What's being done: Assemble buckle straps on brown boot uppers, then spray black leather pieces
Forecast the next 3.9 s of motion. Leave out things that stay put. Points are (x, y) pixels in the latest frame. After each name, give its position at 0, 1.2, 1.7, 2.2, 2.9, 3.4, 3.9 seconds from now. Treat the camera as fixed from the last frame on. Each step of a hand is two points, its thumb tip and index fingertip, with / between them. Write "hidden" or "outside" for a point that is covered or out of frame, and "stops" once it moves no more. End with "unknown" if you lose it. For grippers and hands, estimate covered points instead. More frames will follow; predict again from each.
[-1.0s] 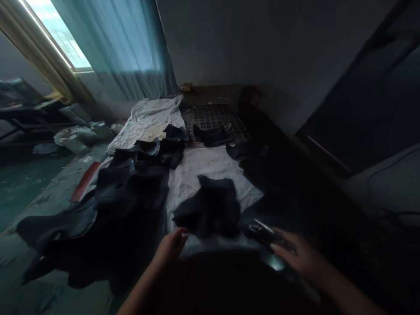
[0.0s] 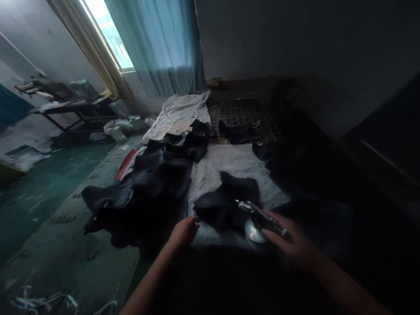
metal spray gun: (256, 223) (278, 218) (263, 209) (268, 209) (278, 210) (291, 253) (237, 232)
black leather piece: (226, 201) (232, 197) (216, 159) (165, 208) (162, 213) (164, 220) (159, 228)
left hand: (196, 225)/(199, 223) (238, 208)/(238, 206) (207, 147)/(210, 142) (167, 211)/(172, 210) (175, 226)/(184, 220) (185, 222)/(192, 218) (178, 228)/(181, 231)
right hand: (264, 228)/(254, 213) (293, 223)/(285, 209) (271, 209)/(267, 200) (267, 202)/(262, 197) (277, 201)/(272, 196) (294, 251)/(280, 240) (242, 234)/(231, 225)

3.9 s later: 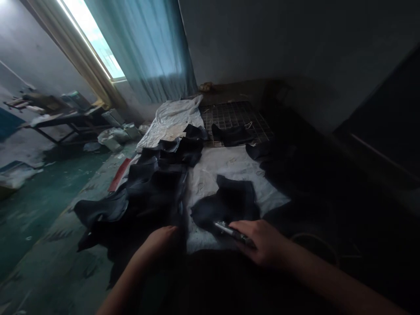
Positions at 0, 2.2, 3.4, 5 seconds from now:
metal spray gun: (234, 239) (252, 209) (285, 261) (278, 223)
black leather piece: (226, 204) (130, 179) (124, 204) (123, 206)
left hand: (175, 238)/(179, 241) (126, 188)/(132, 186) (148, 203)/(148, 194) (236, 216)/(237, 217)
right hand: (238, 240)/(227, 231) (253, 202)/(251, 201) (288, 261)/(278, 249) (293, 227)/(287, 219)

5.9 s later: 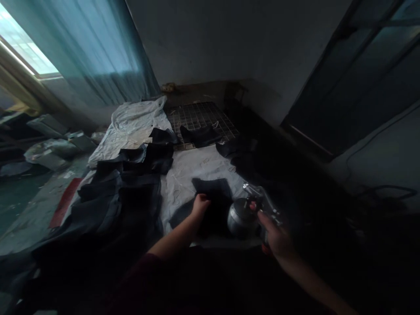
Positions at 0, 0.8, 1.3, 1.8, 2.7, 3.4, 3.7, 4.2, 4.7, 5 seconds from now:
metal spray gun: (247, 210) (246, 214) (227, 212) (257, 220) (224, 245) (271, 244) (272, 231) (252, 212) (244, 204) (243, 202)
black leather piece: (211, 213) (95, 195) (138, 258) (140, 253) (139, 264) (139, 251) stops
black leather piece: hidden (206, 214) (206, 214) (206, 214) (206, 214) (206, 214) (208, 208) (207, 206) (212, 205) (171, 158)
left hand: (209, 201)/(209, 198) (88, 216)/(100, 208) (139, 306)/(154, 291) (143, 282)/(155, 263) (142, 294)/(146, 278) (211, 245)/(212, 241) (222, 227)/(223, 226) (221, 217)/(218, 216) (207, 195)/(204, 193) (162, 143)/(159, 138)
right hand: (259, 211)/(254, 207) (251, 210)/(247, 206) (223, 201)/(222, 202) (254, 208)/(252, 208) (222, 247)/(213, 237) (280, 245)/(269, 230) (292, 232)/(281, 226) (268, 209)/(261, 204) (251, 203)/(247, 200) (245, 200)/(243, 196)

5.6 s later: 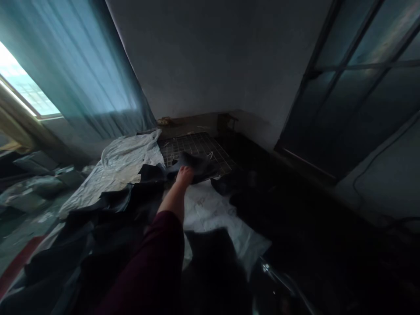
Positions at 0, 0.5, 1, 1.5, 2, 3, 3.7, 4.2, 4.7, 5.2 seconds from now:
metal spray gun: (274, 285) (251, 302) (233, 293) outside outside outside outside outside outside outside
black leather piece: (190, 164) (192, 181) stops
left hand: (190, 176)/(194, 175) (161, 210)/(167, 204) (142, 241)/(148, 226) (148, 253)/(154, 235) (131, 288)/(137, 257) outside outside outside outside/(226, 300) (262, 306)/(261, 284)
right hand: (281, 277)/(275, 264) (254, 297)/(248, 278) (229, 285)/(226, 272) outside/(277, 313) outside outside outside outside outside outside

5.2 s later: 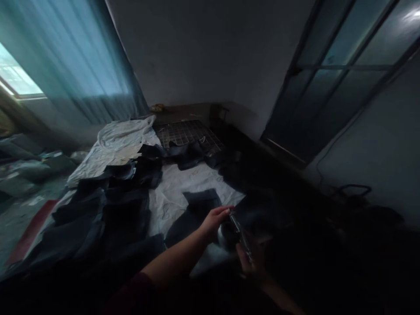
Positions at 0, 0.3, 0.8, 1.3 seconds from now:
metal spray gun: (234, 233) (236, 232) (230, 234) (224, 235)
black leather piece: (196, 215) (196, 215) (204, 220) (151, 192)
left hand: (231, 210)/(233, 209) (230, 213)/(224, 214) (192, 212)/(189, 205) (136, 195)/(131, 181)

